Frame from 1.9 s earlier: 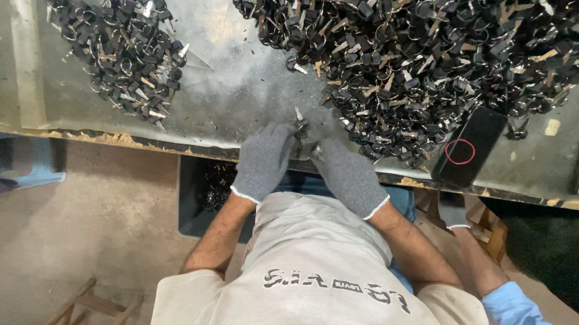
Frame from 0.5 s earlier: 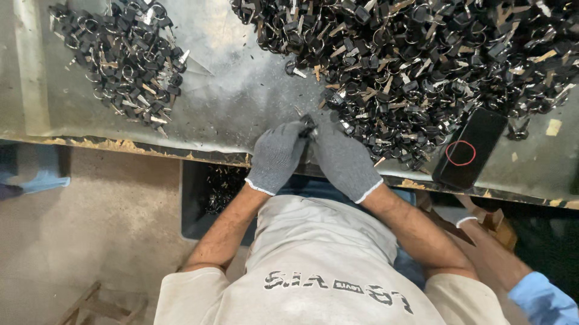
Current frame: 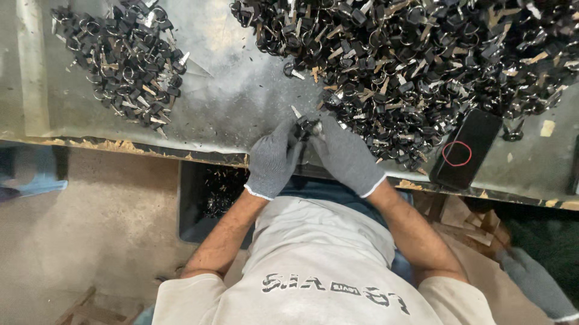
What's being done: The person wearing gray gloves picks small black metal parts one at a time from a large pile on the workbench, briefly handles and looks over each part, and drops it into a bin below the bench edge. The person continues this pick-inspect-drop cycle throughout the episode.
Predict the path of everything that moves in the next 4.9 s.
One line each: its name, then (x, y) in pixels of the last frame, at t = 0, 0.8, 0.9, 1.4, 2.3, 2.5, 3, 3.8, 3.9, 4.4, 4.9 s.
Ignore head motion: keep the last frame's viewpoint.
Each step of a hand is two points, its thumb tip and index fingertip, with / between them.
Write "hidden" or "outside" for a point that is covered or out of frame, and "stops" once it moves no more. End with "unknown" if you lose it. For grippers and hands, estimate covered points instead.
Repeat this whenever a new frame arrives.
black-headed keys on a ring: (303, 125) (310, 137) (308, 136) (188, 64) stops
black-headed keys on a ring: (292, 70) (292, 70) (292, 70) (296, 76) (315, 126) (310, 130) (310, 131) (307, 131) (307, 131) (306, 129) (307, 143)
small metal hand tool: (316, 129) (316, 137) (316, 138) (316, 144) (320, 139) (321, 137) hidden hidden hidden hidden hidden
left hand: (299, 145)/(295, 119) (302, 148)/(296, 147) (296, 143)/(288, 145) (300, 88)/(292, 77) (302, 146)/(304, 138) (301, 145)/(300, 137) (302, 147)/(304, 136) (298, 151)/(302, 132) (298, 151)/(305, 134) (299, 150)/(299, 140) (299, 156)/(294, 155)
right hand: (313, 140)/(319, 123) (322, 147)/(328, 133) (314, 155)/(324, 121) (314, 156)/(332, 119) (321, 146)/(324, 135) (315, 152)/(318, 114) (322, 145)/(329, 116) (316, 157)/(322, 149) (319, 156)/(326, 154) (312, 153)/(320, 147) (310, 156)/(317, 152)

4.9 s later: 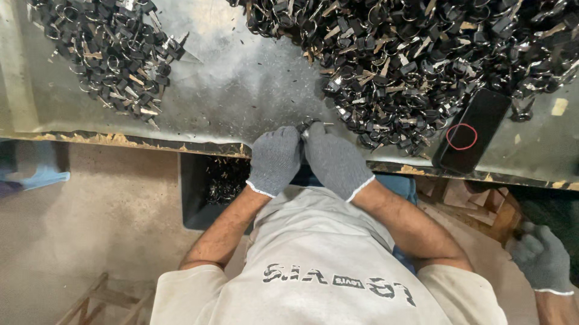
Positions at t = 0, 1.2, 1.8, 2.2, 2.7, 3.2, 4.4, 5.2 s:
black-headed keys on a ring: (306, 128) (307, 121) (306, 114) (309, 115) hidden hidden hidden hidden
black-headed keys on a ring: hidden hidden hidden hidden (323, 94) (305, 111) (310, 112) (303, 110)
left hand: (298, 143)/(293, 141) (307, 152)/(295, 149) (300, 129)/(295, 112) (299, 130)/(298, 124) (321, 94)/(321, 90) (294, 124)/(291, 100) (296, 129)/(296, 120) (294, 132)/(297, 107)
right hand: (310, 142)/(317, 138) (315, 136)/(325, 120) (320, 144)/(332, 120) (317, 135)/(321, 120) (319, 146)/(327, 118) (312, 147)/(324, 135) (312, 135)/(318, 122) (313, 136)/(322, 129)

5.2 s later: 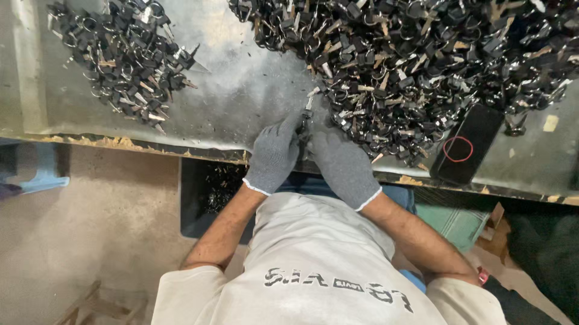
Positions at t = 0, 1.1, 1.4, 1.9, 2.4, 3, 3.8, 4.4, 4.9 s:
black-headed keys on a ring: (305, 121) (308, 128) (309, 127) (311, 125) (310, 124) (305, 132) (308, 128) (307, 139) (311, 138)
small metal hand tool: hidden (306, 158) (325, 139) hidden hidden hidden hidden (310, 150) (308, 149)
left hand: (295, 142)/(299, 118) (303, 139)/(294, 128) (303, 137)/(300, 126) (301, 144)/(302, 134) (299, 141)/(302, 130) (295, 143)/(296, 124) (297, 143)/(298, 132) (300, 153)/(294, 153) (300, 149)/(293, 150)
right hand: (313, 146)/(322, 140) (310, 166)/(316, 135) (320, 151)/(333, 141) (322, 147)/(325, 136) (322, 140)/(323, 133) (317, 148)/(322, 136) (312, 150)/(321, 138) (306, 163)/(314, 154) (323, 147)/(329, 131)

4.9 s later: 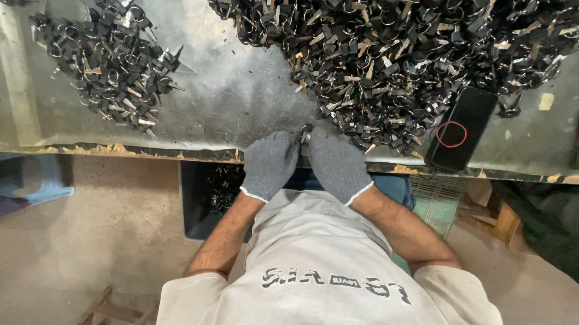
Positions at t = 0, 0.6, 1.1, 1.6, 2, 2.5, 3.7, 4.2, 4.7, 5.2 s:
black-headed keys on a ring: hidden (279, 88) (283, 158) (281, 149) (287, 129) (295, 125) (296, 121) (300, 125) stops
small metal hand tool: (302, 144) (300, 143) (292, 161) (288, 150) (301, 138) hidden (302, 125) (299, 141) (307, 138) (305, 131)
left hand: (294, 145)/(287, 145) (283, 89)/(278, 81) (280, 168)/(285, 153) (276, 158)/(280, 146) (285, 137)/(267, 102) (286, 138)/(286, 131) (286, 141)/(283, 123) (293, 146)/(288, 146) (292, 125)/(299, 111) (291, 136)/(289, 126)
right hand: (317, 141)/(322, 124) (297, 154)/(310, 138) (294, 171)/(287, 143) (300, 154)/(285, 137) (299, 153)/(311, 133) (307, 137)/(312, 130) (299, 138)/(301, 122) (303, 152)/(312, 141) (308, 148)/(316, 132) (304, 143)/(310, 129)

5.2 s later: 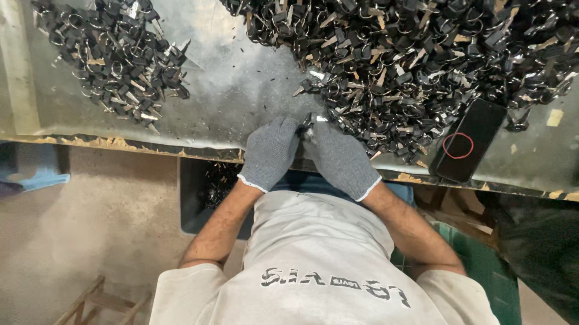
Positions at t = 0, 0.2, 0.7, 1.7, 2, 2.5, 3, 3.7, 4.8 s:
black-headed keys on a ring: (307, 124) (307, 126) (307, 120) (307, 125) (307, 122) (302, 135) (306, 138) hidden hidden
black-headed keys on a ring: (309, 86) (309, 86) (309, 86) (309, 86) (309, 86) (309, 86) (309, 86) (305, 79) (304, 126)
small metal hand tool: (309, 133) (309, 135) hidden hidden hidden hidden (325, 131) (310, 138) hidden
left hand: (295, 137)/(294, 127) (294, 140)/(294, 129) (298, 136)/(298, 120) (294, 142)/(301, 126) (295, 141)/(297, 118) (296, 145)/(290, 141) (303, 147)/(295, 149) (305, 86)/(304, 60) (294, 135)/(295, 127)
right hand: (307, 145)/(314, 131) (307, 147)/(317, 136) (314, 139)/(318, 133) (312, 146)/(318, 141) (305, 146)/(315, 135) (320, 152)/(323, 142) (319, 140)/(334, 131) (309, 151)/(320, 128) (320, 136)/(323, 128)

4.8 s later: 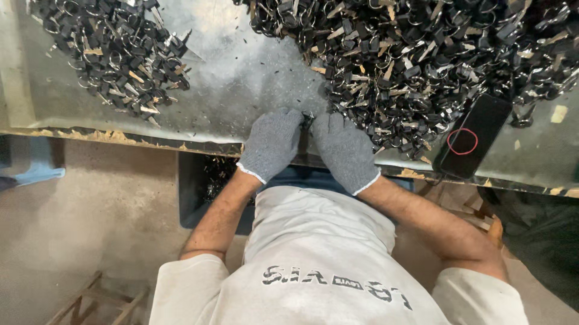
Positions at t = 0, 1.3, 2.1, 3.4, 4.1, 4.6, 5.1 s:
left hand: (296, 130)/(297, 121) (298, 135)/(302, 124) (298, 136)/(292, 109) (300, 141)/(292, 142) (311, 123)/(307, 113) (298, 135)/(299, 127) (292, 132)/(288, 103)
right hand: (322, 130)/(326, 123) (318, 131)/(325, 120) (313, 139)/(314, 132) (312, 149)/(318, 122) (300, 161)/(309, 146) (319, 131)/(327, 127) (315, 139)/(324, 131)

